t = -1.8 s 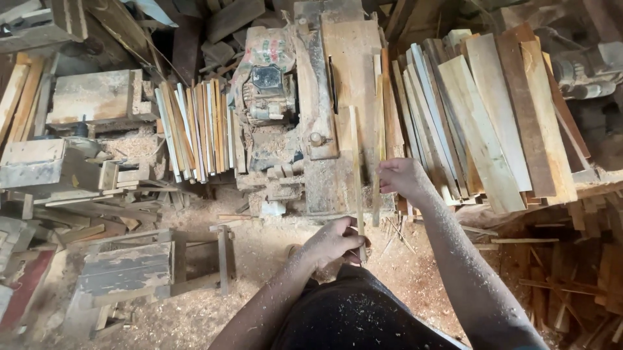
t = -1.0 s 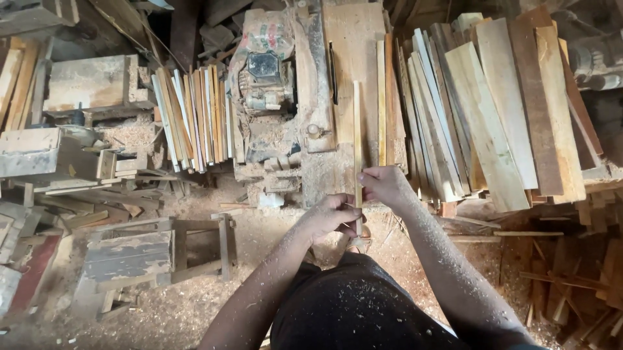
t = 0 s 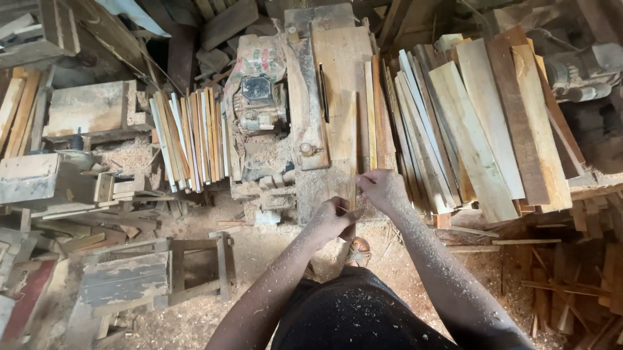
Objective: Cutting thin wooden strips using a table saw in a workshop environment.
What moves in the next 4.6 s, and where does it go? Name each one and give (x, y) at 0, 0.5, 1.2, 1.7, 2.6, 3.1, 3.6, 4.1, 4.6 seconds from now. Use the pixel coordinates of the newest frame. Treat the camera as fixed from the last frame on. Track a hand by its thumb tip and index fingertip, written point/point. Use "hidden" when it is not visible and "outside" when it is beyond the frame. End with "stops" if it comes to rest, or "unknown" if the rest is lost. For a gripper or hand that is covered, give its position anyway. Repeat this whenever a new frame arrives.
pale wooden strip: (353, 160) (359, 131) stops
left hand: (357, 212)/(349, 210) (373, 193)/(360, 176) (308, 156)/(307, 151) (308, 152)/(309, 158) (310, 178)/(297, 166) (311, 176)/(299, 166) (308, 143)/(312, 147) (308, 149)/(313, 150) (343, 168)/(341, 166)
right hand: (354, 179)/(357, 179) (367, 166)/(389, 160) (325, 151)/(322, 148) (326, 151)/(320, 149) (329, 155)/(328, 152) (325, 152)/(323, 148) (328, 148)/(321, 147) (326, 148)/(319, 149) (371, 144)/(380, 135)

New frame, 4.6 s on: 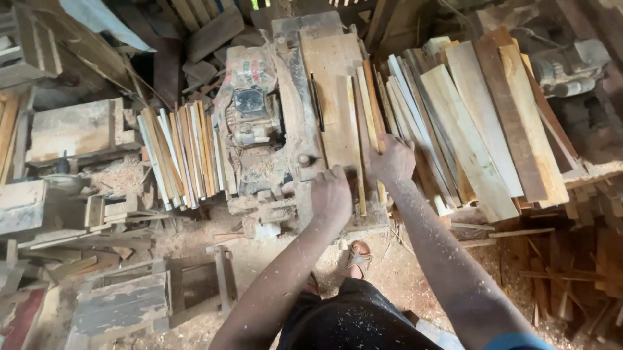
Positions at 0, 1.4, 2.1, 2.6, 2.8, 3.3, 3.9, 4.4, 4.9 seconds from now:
pale wooden strip: (356, 145) (332, 201) (325, 175) (321, 154) (318, 141) (331, 194) (339, 164) (333, 196) (327, 179)
left hand: (340, 180)/(338, 178) (356, 252)/(344, 242) (342, 269)/(338, 218) (342, 238)/(332, 194) (339, 221)/(329, 179) (359, 257)/(348, 259) (349, 248)/(345, 246) (362, 273)/(341, 243) (350, 269)/(338, 220)
right hand: (366, 154)/(374, 144) (330, 175)/(329, 172) (323, 153)/(322, 159) (327, 172)/(329, 171) (323, 157)/(323, 155) (343, 207)/(347, 214) (343, 164)/(342, 157) (332, 181)/(332, 182) (325, 167)/(325, 164)

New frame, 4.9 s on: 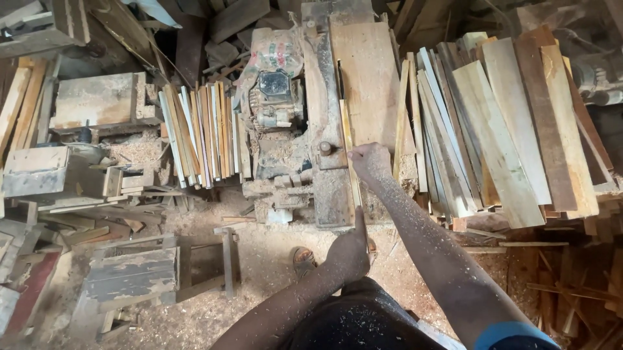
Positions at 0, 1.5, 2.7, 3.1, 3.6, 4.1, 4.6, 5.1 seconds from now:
pale wooden strip: (351, 167) (343, 105) (376, 147) (375, 128) (385, 118) (388, 115) (390, 114) (395, 114)
orange-brown wooden strip: (418, 122) (418, 122) (418, 122) (433, 117) (431, 115) (430, 113) (431, 130) (427, 135)
narrow pale wooden strip: hidden hidden (398, 144) (389, 126) (398, 114) (399, 111) (401, 110) (408, 110)
left hand: (368, 259)/(360, 210) (357, 176)/(345, 137) (385, 199)/(379, 197) (391, 204)/(373, 183) (405, 196)/(391, 177) (405, 189)/(391, 173) (406, 188)/(392, 173) (414, 177)/(400, 174)
right hand: (348, 156)/(347, 153) (348, 129)/(348, 131) (385, 176)/(392, 172) (419, 170)/(426, 170) (417, 170)/(428, 171) (419, 164)/(429, 166) (418, 148)/(429, 145) (421, 158)/(418, 159)

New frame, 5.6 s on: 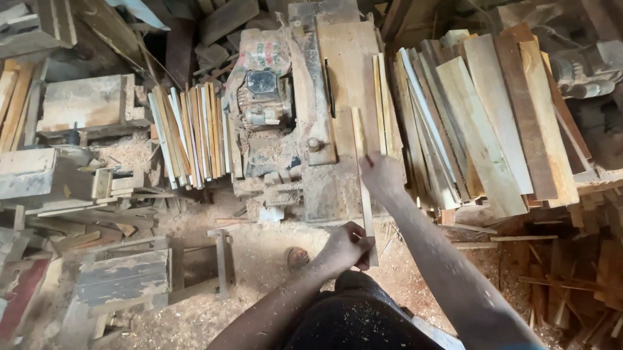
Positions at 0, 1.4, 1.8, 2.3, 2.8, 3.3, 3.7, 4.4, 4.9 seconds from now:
orange-brown wooden strip: (365, 185) (337, 148) (333, 133) (332, 116) (347, 199) (354, 156) (343, 180) (336, 149) (335, 132)
left hand: (369, 240)/(366, 238) (355, 233)/(343, 186) (350, 212)/(342, 186) (353, 195)/(339, 159) (365, 248)/(359, 269) (351, 234)/(349, 233) (362, 242)/(345, 222) (347, 241)/(344, 197) (349, 208)/(340, 165)
right hand: (358, 166)/(363, 170) (347, 150)/(347, 154) (341, 164)/(342, 163) (341, 148)/(339, 149) (361, 200)/(350, 184) (354, 136)/(355, 139) (339, 159)/(340, 157) (335, 133)/(334, 132) (342, 160)/(342, 158)

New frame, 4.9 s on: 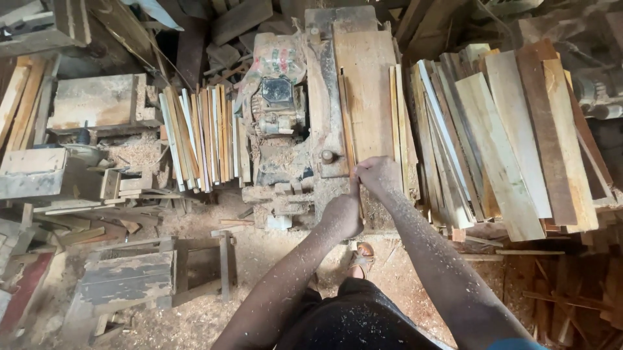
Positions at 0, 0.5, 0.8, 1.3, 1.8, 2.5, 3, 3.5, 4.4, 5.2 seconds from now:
pale wooden strip: (395, 126) (395, 126) (395, 126) (395, 126) (400, 133) (213, 115) (160, 122) (175, 121) hidden hidden
orange-brown wooden strip: (349, 144) (346, 116) (349, 144) (388, 166) (397, 138) (198, 113) (152, 125) (170, 141) stops
narrow pale wooden strip: (402, 126) (402, 126) (402, 126) (402, 126) (412, 134) (212, 113) (160, 120) (182, 119) hidden hidden
thin tan wood offcut: hidden hidden hidden (409, 152) (435, 132) hidden hidden hidden (426, 125) (426, 125)
wide pale wooden plank: (498, 157) (498, 157) (498, 157) (498, 157) (498, 157) (498, 157) (498, 157) (498, 157) (498, 157) (479, 156)
left hand: (362, 224)/(354, 179) (357, 188)/(352, 149) (370, 225)/(367, 209) (391, 245)/(382, 237) (414, 213)/(400, 202) (236, 186)/(231, 173) (174, 169)/(171, 165) (179, 172)/(188, 175) (454, 169)/(454, 161) (467, 193)/(450, 200)
right hand: (353, 170)/(354, 168) (349, 141)/(349, 141) (354, 186)/(357, 192) (401, 198)/(401, 202) (391, 194)/(397, 196) (225, 171)/(234, 162) (171, 157)/(185, 153) (186, 177)/(187, 175) (440, 159)/(441, 151) (472, 150)/(468, 149)

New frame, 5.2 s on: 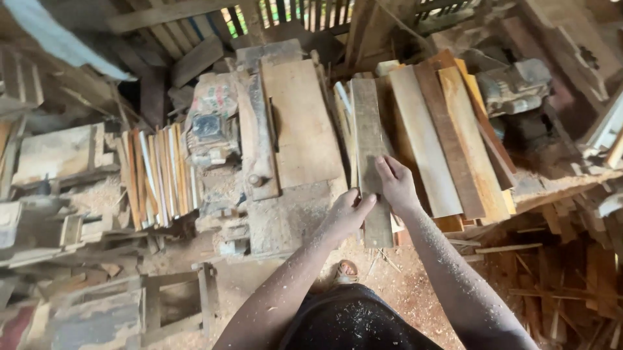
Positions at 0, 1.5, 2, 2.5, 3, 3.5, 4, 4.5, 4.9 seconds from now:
wide pale wooden plank: (371, 163) (273, 215) (261, 184) (251, 154) (263, 214) (268, 185) (263, 235) (266, 224) (262, 210)
left hand: (373, 199)/(365, 207) (288, 300)/(270, 254) (282, 265)/(275, 224) (278, 226)/(273, 192) (287, 261)/(280, 258) (258, 248)/(252, 225) (297, 289)/(285, 268) (289, 308)/(276, 257) (292, 285)/(277, 240)
right hand: (372, 158)/(378, 157) (301, 186)/(305, 181) (289, 170)/(291, 170) (283, 165)/(286, 159) (306, 218)/(309, 223) (289, 198)/(307, 207) (286, 208)/(288, 205) (295, 198)/(301, 193) (284, 187)/(290, 182)

